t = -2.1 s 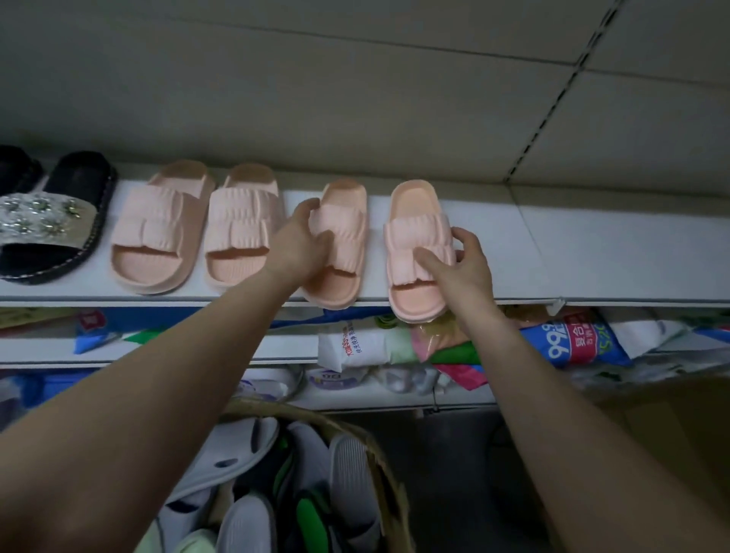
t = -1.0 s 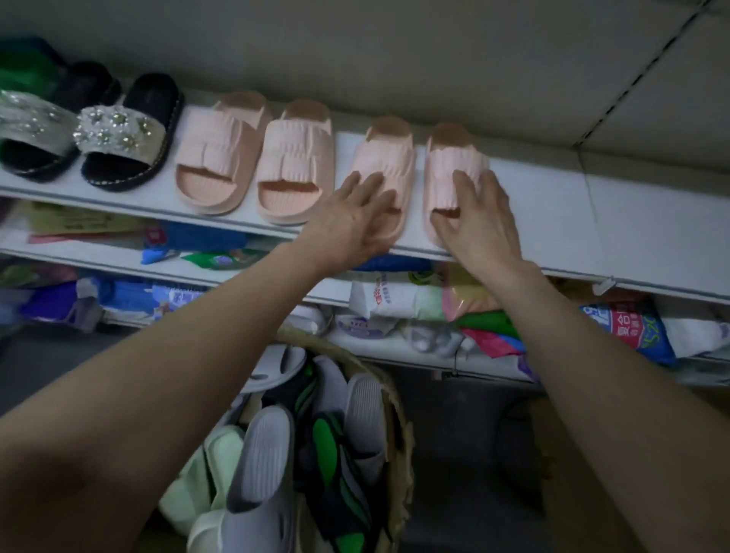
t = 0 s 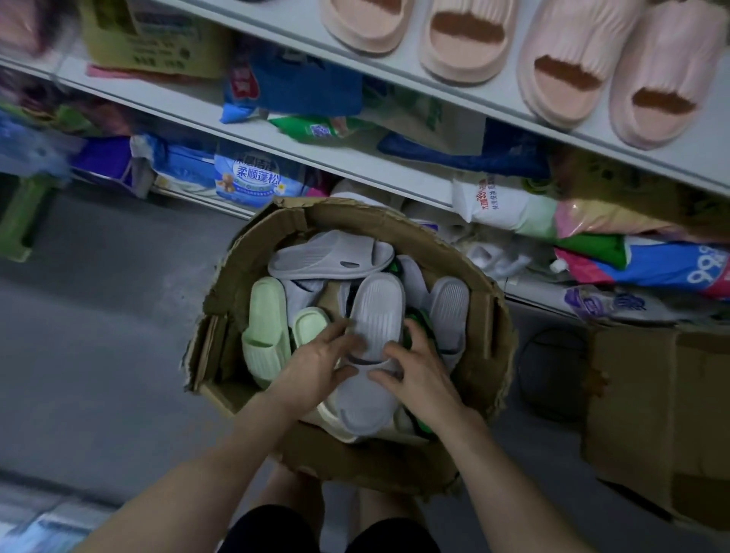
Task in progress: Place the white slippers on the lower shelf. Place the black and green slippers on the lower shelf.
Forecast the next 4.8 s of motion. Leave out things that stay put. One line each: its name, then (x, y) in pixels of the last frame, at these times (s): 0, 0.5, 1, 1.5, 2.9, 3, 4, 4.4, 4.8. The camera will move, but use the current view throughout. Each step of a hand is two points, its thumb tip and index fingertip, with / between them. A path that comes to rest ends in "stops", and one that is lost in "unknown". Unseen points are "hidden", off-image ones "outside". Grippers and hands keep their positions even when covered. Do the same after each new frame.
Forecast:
grayish-white slipper: (331, 255) (331, 254) (346, 354) (349, 347) (729, 152) (726, 147) outside stops
grayish-white slipper: (372, 351) (424, 341) (408, 356) (411, 356) outside outside outside outside outside
left hand: (353, 367)/(358, 345) (346, 258)/(332, 259) (355, 366)/(337, 358) (365, 382)/(344, 347) outside outside outside outside (446, 367)/(445, 340)
right hand: (369, 374)/(383, 366) (421, 348)/(433, 349) (402, 368)/(422, 334) (412, 360)/(432, 324) outside outside outside outside (585, 345)/(580, 313)

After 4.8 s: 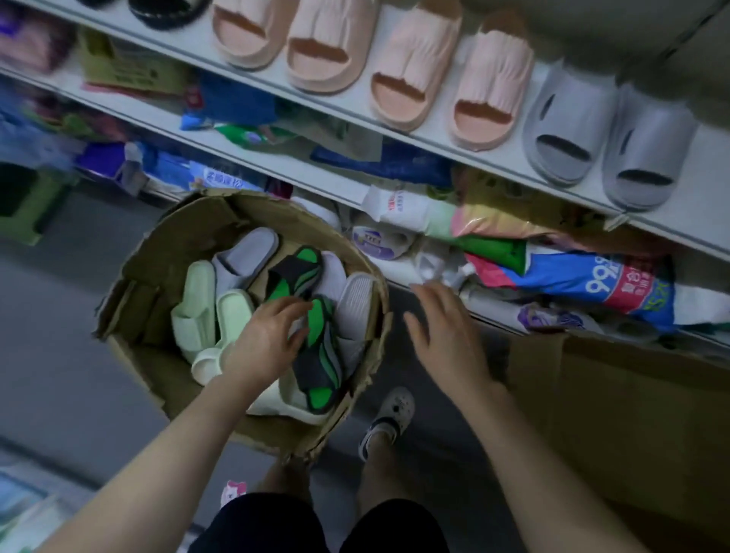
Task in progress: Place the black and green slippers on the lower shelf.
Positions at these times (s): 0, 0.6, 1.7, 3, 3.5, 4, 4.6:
black and green slipper: (293, 276) (289, 281) (240, 354) (445, 289) (704, 230) (710, 194) (728, 188)
black and green slipper: (318, 353) (312, 350) (280, 346) (555, 344) outside outside outside
left hand: (303, 331)/(308, 308) (276, 316)/(270, 300) (240, 361)/(220, 341) (442, 311)/(434, 245) outside outside/(728, 147) outside
right hand: (411, 314)/(414, 288) (310, 368)/(317, 334) (279, 340)/(306, 312) (542, 360)/(589, 318) outside outside outside

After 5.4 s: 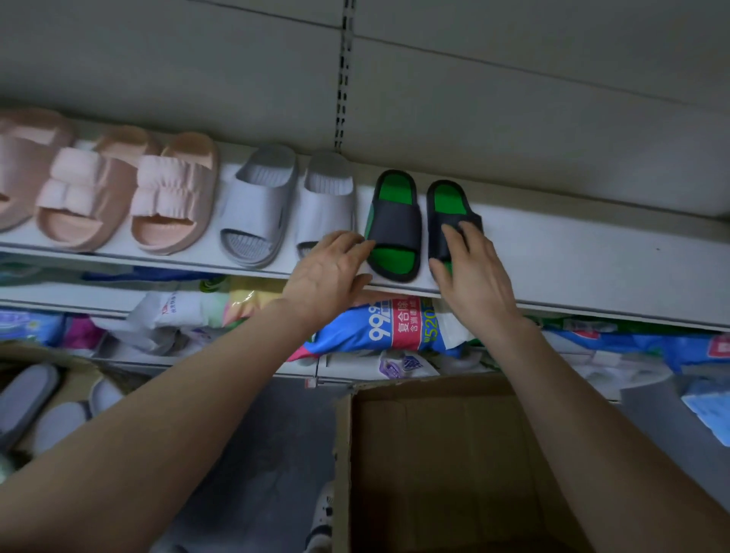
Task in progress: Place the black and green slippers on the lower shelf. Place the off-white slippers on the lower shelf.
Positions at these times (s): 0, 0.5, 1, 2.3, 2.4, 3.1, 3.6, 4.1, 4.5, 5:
off-white ribbed slipper: hidden outside outside outside outside outside outside (115, 532) (403, 453) (513, 327)
off-white ribbed slipper: outside outside outside (7, 473) (14, 469) outside outside outside (549, 510) (651, 365)
left hand: (365, 276)/(367, 242) (85, 448)/(96, 417) outside outside outside outside outside outside/(82, 486) (400, 517)/(373, 414) (530, 361)/(504, 289)
right hand: (436, 262)/(451, 228) (215, 417)/(235, 380) outside (40, 466)/(61, 418) (38, 464)/(83, 412) outside/(52, 423) outside/(16, 457) outside/(302, 487) (554, 503)/(573, 446) (662, 371)/(671, 344)

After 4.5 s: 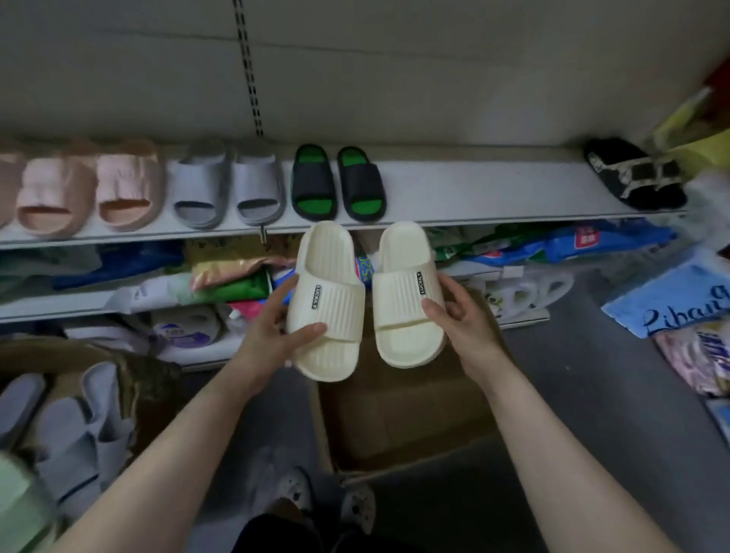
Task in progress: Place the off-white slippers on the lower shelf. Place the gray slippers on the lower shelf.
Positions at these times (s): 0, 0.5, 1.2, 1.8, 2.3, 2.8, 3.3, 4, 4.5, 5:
off-white ribbed slipper: (326, 301) (401, 222) (430, 196) (407, 178) (412, 180) (407, 185) stops
off-white ribbed slipper: (407, 294) (472, 225) (465, 199) (450, 181) stops
gray Super-lettered slipper: (65, 450) (65, 450) (65, 450) (65, 450) (65, 450) (65, 450) (65, 450) (65, 450) (79, 451) (29, 477)
gray Super-lettered slipper: (112, 445) (112, 445) (112, 445) (112, 445) (112, 445) (112, 445) (112, 445) (108, 431) (99, 421) (71, 426)
left hand: (325, 328)/(300, 278) (404, 235)/(382, 196) (432, 201)/(420, 175) (432, 205)/(430, 163) (422, 201)/(422, 172) (357, 265)/(352, 251) (149, 477)/(150, 455) (12, 544)/(4, 519) (26, 491)/(26, 463) outside
right hand: (422, 304)/(434, 275) (491, 227)/(499, 213) (487, 196)/(491, 183) (448, 185)/(458, 156) (457, 178)/(459, 153) (413, 250)/(407, 233) (228, 391)/(225, 376) (98, 442)/(94, 436) (73, 445)/(77, 446) (35, 435)/(40, 425)

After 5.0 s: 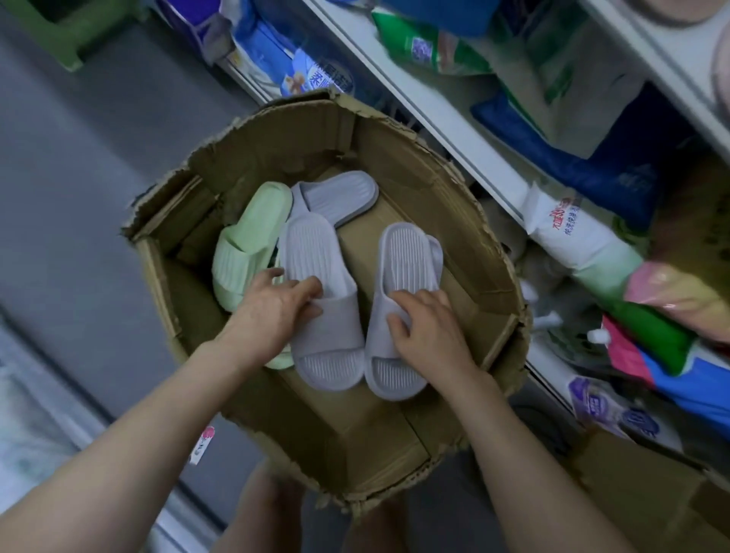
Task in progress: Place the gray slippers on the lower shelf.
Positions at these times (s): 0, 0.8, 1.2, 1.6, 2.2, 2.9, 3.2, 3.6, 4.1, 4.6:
gray Super-lettered slipper: (323, 301) (309, 279) (314, 316) (331, 405) outside outside outside outside outside outside
gray Super-lettered slipper: (399, 310) (385, 288) (430, 333) (536, 489) outside outside outside outside outside outside
left hand: (316, 304)/(308, 299) (326, 306)/(278, 257) (303, 335)/(258, 287) (305, 446)/(247, 362) outside outside outside outside outside outside
right hand: (391, 311)/(390, 293) (386, 299)/(401, 284) (429, 321)/(427, 296) (492, 432)/(493, 357) outside outside outside outside outside outside

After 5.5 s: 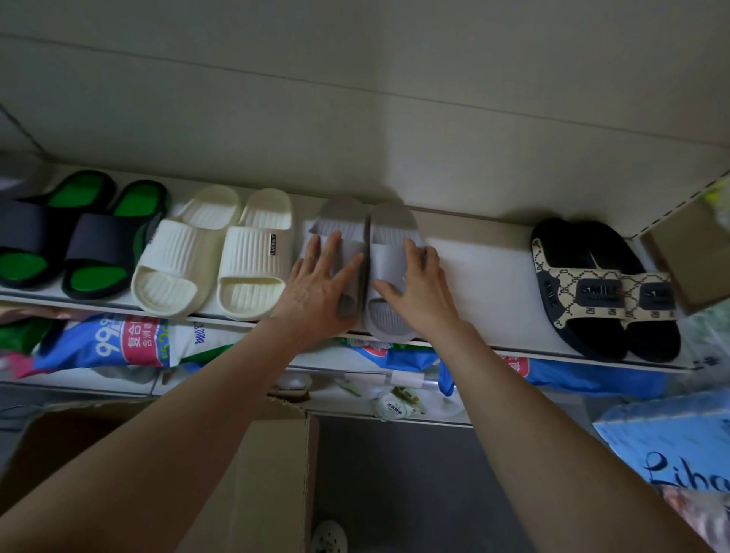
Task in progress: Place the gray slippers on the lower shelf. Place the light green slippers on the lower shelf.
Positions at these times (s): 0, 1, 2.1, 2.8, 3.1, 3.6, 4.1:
gray Super-lettered slipper: (335, 260) (127, 389) hidden hidden hidden hidden hidden
gray Super-lettered slipper: (394, 269) (187, 424) hidden hidden hidden hidden hidden
left hand: (356, 314)/(357, 252) outside outside outside outside outside outside
right hand: (375, 281)/(409, 238) outside outside outside outside outside outside

